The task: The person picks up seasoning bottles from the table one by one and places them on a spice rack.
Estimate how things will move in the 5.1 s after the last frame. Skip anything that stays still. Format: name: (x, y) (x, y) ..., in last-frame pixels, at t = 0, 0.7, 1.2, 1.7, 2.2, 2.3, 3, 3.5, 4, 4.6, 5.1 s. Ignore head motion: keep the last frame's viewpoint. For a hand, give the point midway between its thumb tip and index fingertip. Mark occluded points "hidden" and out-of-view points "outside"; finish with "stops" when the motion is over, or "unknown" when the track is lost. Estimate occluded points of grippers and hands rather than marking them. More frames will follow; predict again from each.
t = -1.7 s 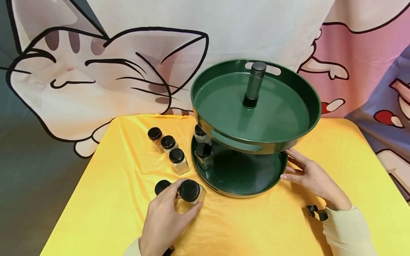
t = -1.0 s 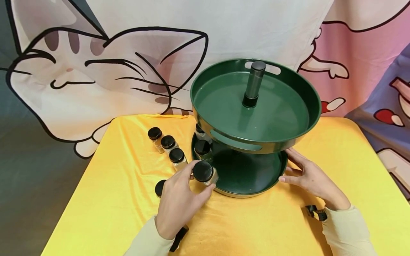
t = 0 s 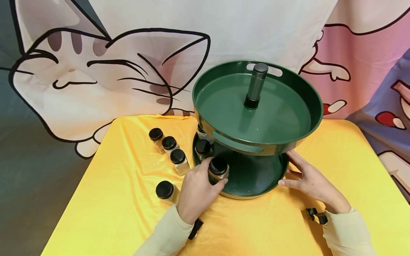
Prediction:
black-lidded jar of beige seasoning: (218, 170) (220, 172) (218, 172) (218, 172) (206, 157) stops
left hand: (220, 169) (222, 171) (220, 172) (218, 172) (205, 173) (201, 173) (172, 176) (164, 184) (167, 189) (169, 192) (169, 193)

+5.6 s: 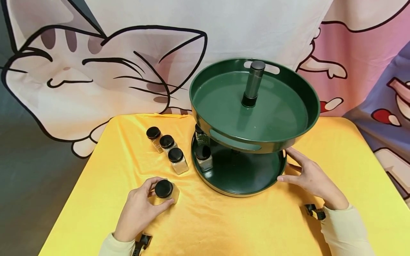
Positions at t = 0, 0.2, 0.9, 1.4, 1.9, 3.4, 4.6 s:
black-lidded jar of yellowish seasoning: (167, 191) (167, 191) (174, 185) (184, 181) (200, 176) (222, 174) (221, 173)
left hand: (168, 191) (169, 192) (176, 186) (187, 180) (203, 178) (227, 172) (225, 172)

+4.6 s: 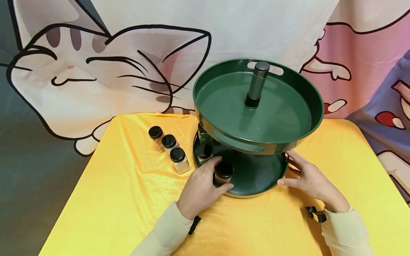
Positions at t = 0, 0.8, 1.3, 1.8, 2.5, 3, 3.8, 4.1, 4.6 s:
black-lidded jar of yellowish seasoning: (224, 173) (210, 159) stops
left hand: (227, 172) (186, 152) (177, 153) (173, 156) (178, 159) stops

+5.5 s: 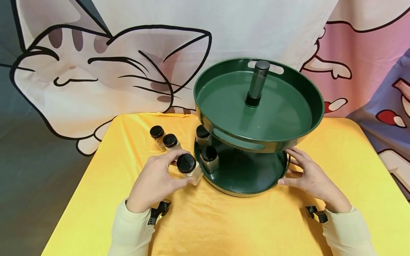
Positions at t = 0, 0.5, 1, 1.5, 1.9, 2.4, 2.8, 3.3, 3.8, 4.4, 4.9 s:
black-lidded jar of off-white seasoning: (190, 168) (203, 171) (216, 171) (222, 170) (224, 172) (225, 171) (226, 170) (225, 170) (221, 167) stops
left hand: (191, 167) (205, 172) (219, 171) (224, 169) (226, 170) (228, 170) (229, 170) (226, 170) (207, 159) (178, 144) (152, 134)

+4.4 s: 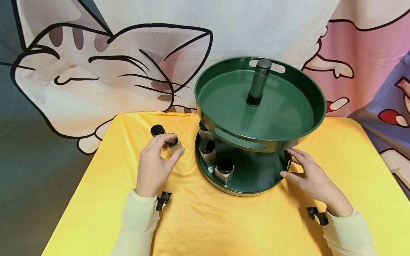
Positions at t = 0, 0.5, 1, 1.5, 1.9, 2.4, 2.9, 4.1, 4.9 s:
black-lidded jar of brown seasoning: (158, 131) (158, 131) (158, 131) (158, 131) (158, 137) (156, 139) (154, 138) (152, 136) (174, 145)
left hand: (179, 143) (153, 133) (152, 136) (156, 138) (155, 138) (155, 141) (153, 141) (149, 137) (172, 148)

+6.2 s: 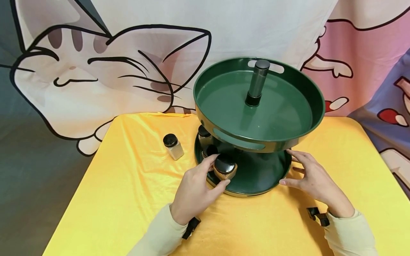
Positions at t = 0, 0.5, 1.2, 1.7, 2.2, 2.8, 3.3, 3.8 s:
left hand: (224, 169) (230, 169) (231, 171) (230, 171) (229, 172) (200, 154) (175, 143) (170, 141)
right hand: (283, 165) (282, 166) (281, 167) (282, 167) (285, 166) (290, 160) (291, 161) (293, 157)

